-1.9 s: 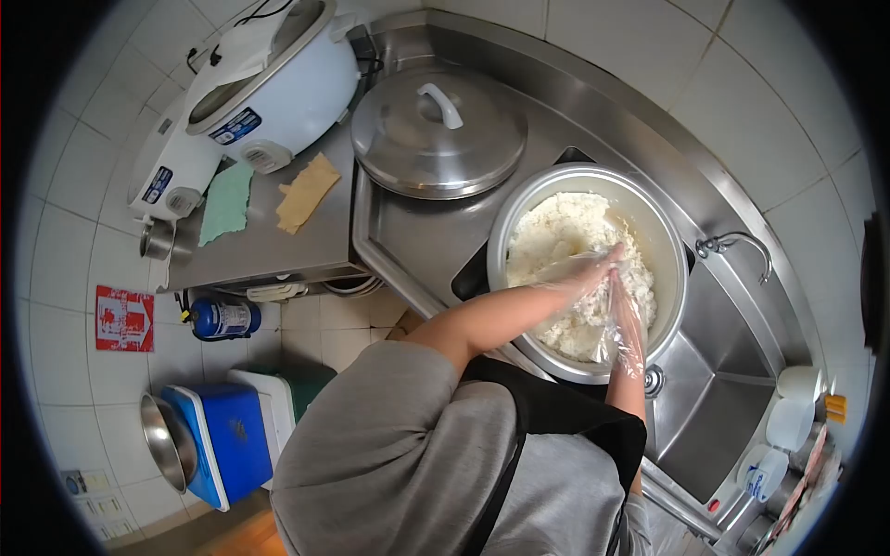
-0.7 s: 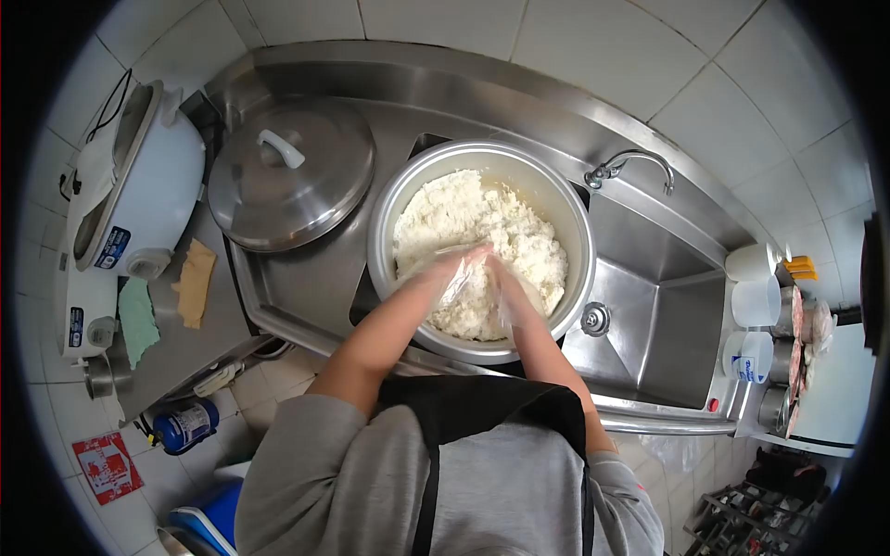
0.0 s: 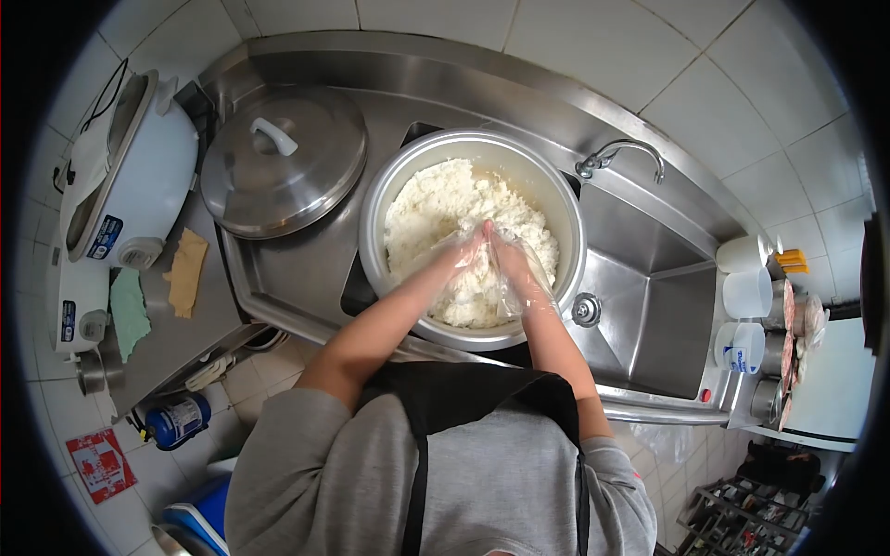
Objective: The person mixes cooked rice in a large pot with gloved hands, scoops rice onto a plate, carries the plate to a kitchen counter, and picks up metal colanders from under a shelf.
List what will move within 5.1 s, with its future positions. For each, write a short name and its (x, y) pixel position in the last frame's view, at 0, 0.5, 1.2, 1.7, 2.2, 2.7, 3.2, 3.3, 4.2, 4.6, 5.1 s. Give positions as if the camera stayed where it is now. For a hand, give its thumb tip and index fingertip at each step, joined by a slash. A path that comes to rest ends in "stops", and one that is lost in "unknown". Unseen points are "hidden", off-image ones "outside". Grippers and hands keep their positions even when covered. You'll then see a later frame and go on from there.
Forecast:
cooked white rice: (469, 243) (467, 243) (466, 245) (469, 251) (470, 252) (469, 248) (467, 249) (468, 249) (472, 239) (484, 236) (494, 250)
left hand: (485, 224)/(481, 228) (465, 283)/(446, 249) (461, 247)/(479, 258) (487, 223)/(508, 233) (518, 233)/(502, 216) (496, 229)/(507, 227) (509, 218)/(511, 216) (494, 218)/(491, 220) (399, 202)/(416, 204) (432, 200)/(446, 213) (482, 199)/(476, 183)
right hand: (486, 225)/(492, 236) (473, 221)/(476, 223) (472, 263)/(464, 258) (503, 217)/(496, 218) (490, 234)/(502, 219) (506, 216)/(514, 204) (504, 213)/(519, 205) (502, 222)/(523, 204) (481, 259)/(491, 247) (477, 238)/(490, 213) (473, 233)/(493, 202)

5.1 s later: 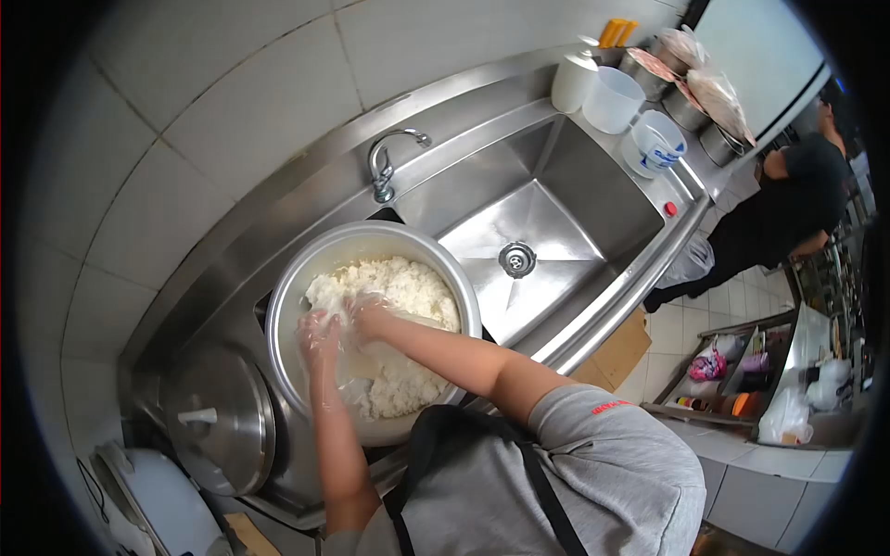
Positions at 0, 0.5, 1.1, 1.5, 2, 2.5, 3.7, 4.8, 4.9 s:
cooked white rice: (385, 334) (384, 334) (385, 334) (384, 342) (383, 347) (372, 357) (367, 353) (362, 364) (364, 360)
left hand: (335, 317)/(321, 310) (365, 364)/(347, 312) (373, 367)/(363, 336) (367, 372)/(351, 349) (371, 373)/(346, 344) (346, 400)/(330, 374) (394, 372)/(391, 363) (362, 389)/(368, 374) (357, 385)/(357, 378)
right hand: (360, 339)/(349, 302) (373, 356)/(352, 318) (387, 362)/(377, 338) (388, 374)/(371, 343) (406, 393)/(398, 381) (397, 371)/(379, 349) (377, 343)/(401, 331) (385, 349)/(399, 328) (387, 365)/(399, 346)

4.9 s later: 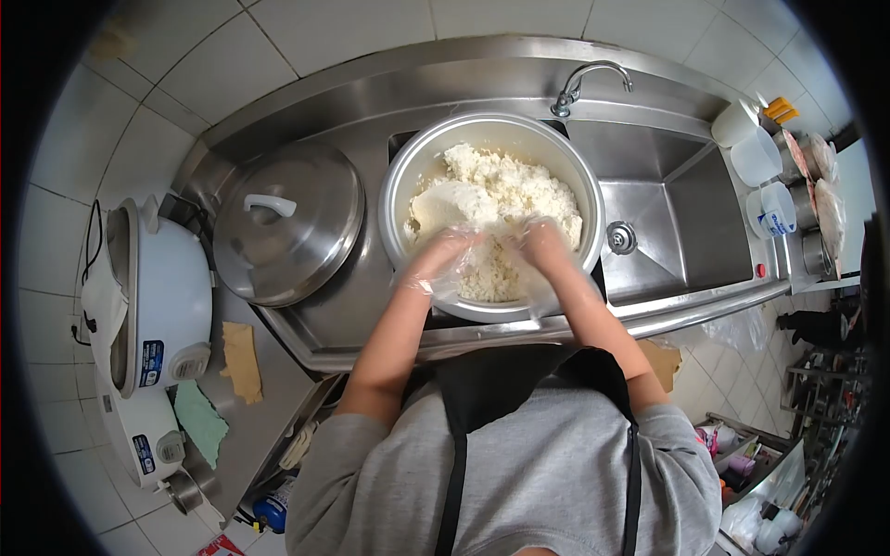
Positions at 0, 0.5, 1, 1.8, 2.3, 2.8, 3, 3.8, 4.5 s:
cooked white rice: (494, 224) (495, 220) (493, 216) (498, 219) (502, 221) (513, 219) (510, 219) (500, 223) (499, 227)
left hand: (483, 237)/(479, 236) (461, 232)/(455, 230) (459, 224)/(456, 225) (467, 228)/(471, 240) (456, 225)/(461, 235) (457, 218)/(477, 218) (447, 218)/(473, 217) (455, 216)/(470, 215) (484, 197)/(477, 192)
right hand: (506, 242)/(524, 233) (470, 245)/(473, 251) (464, 257)/(470, 255) (455, 273)/(473, 237) (472, 258)/(491, 235) (471, 251)/(485, 214) (463, 269)/(458, 223) (463, 232)/(463, 217) (501, 223)/(509, 203)

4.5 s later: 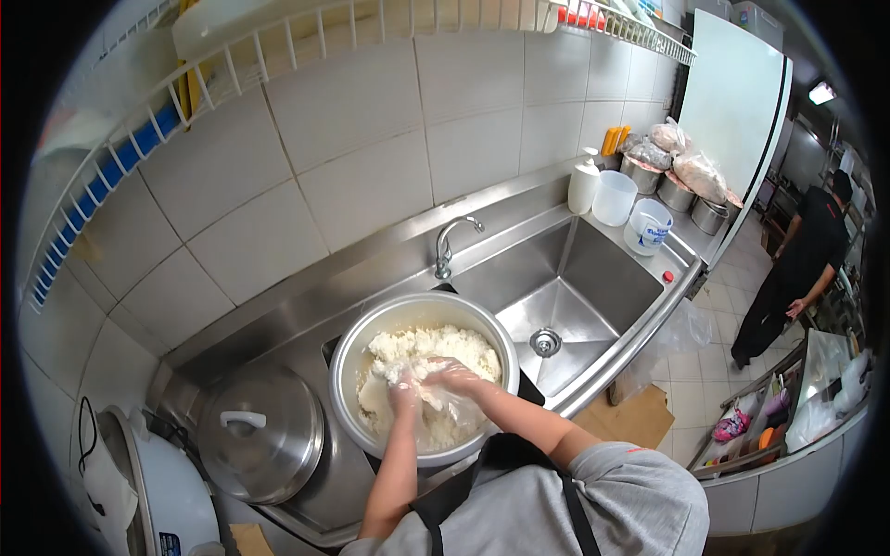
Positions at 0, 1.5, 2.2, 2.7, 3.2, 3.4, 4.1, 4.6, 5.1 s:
left hand: (408, 368)/(403, 367) (401, 343)/(401, 353) (423, 392)/(427, 393) (408, 394)/(415, 390) (389, 365)/(395, 365) (373, 375)/(376, 381) (373, 379)/(380, 387) (402, 396)/(407, 399) (397, 381)/(408, 382)
right hand: (426, 382)/(427, 365) (435, 351)/(440, 355) (429, 411)/(438, 387) (415, 406)/(415, 398) (406, 374)/(425, 364) (424, 385)/(428, 353) (414, 375)/(417, 390) (415, 386)/(414, 393) (407, 389)/(393, 362)

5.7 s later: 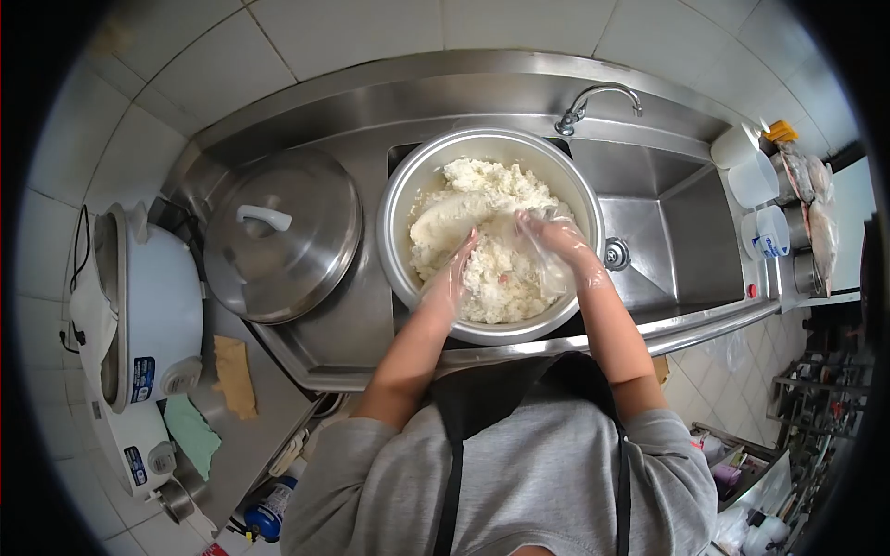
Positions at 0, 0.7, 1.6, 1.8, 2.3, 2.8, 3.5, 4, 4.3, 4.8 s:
cooked white rice: (492, 242) (494, 241) (499, 240) (501, 236) (506, 237) (521, 240) (510, 233) stops
left hand: (475, 228)/(501, 229) (522, 253)/(525, 240) (497, 293)/(473, 254) (481, 303)/(463, 256) (459, 248)/(464, 254) (477, 270)/(475, 259) (473, 283)/(467, 268) (447, 247)/(457, 203) (466, 248)/(482, 219) (472, 244)/(467, 216)
right hand: (516, 222)/(521, 225) (518, 243)/(523, 224) (511, 311)/(513, 291) (488, 293)/(487, 281) (479, 260)/(481, 242) (479, 250)/(495, 258) (461, 224)/(461, 199) (453, 232)/(454, 219) (480, 248)/(486, 229) (472, 244)/(465, 218)

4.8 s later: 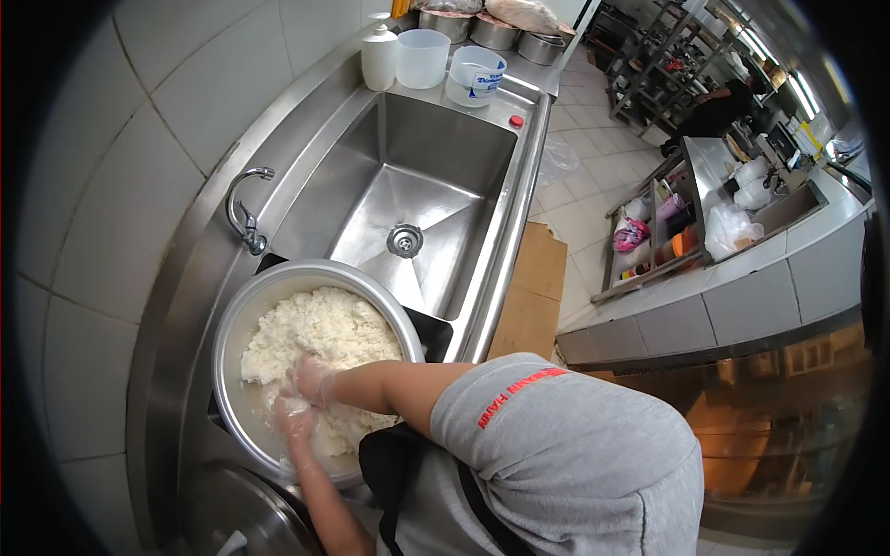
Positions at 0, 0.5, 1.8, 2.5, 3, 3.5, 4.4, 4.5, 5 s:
cooked white rice: (321, 364) (321, 366) (325, 395) (321, 397) (322, 400) (321, 409) (320, 404) (320, 403) (321, 390)
left hand: (316, 403)/(290, 393) (299, 401)/(281, 398) (298, 416)/(293, 404) (316, 410)/(320, 399) (300, 393)/(303, 383) (276, 390)/(288, 379) (301, 400)/(303, 396) (314, 404)/(317, 412) (335, 413)/(345, 410)
right hand: (316, 404)/(290, 396) (312, 395)/(304, 385) (326, 438)/(297, 417) (334, 423)/(306, 402) (318, 398)/(302, 384) (291, 388)/(298, 371) (304, 395)/(307, 358) (318, 399)/(327, 365) (378, 409)/(362, 382)

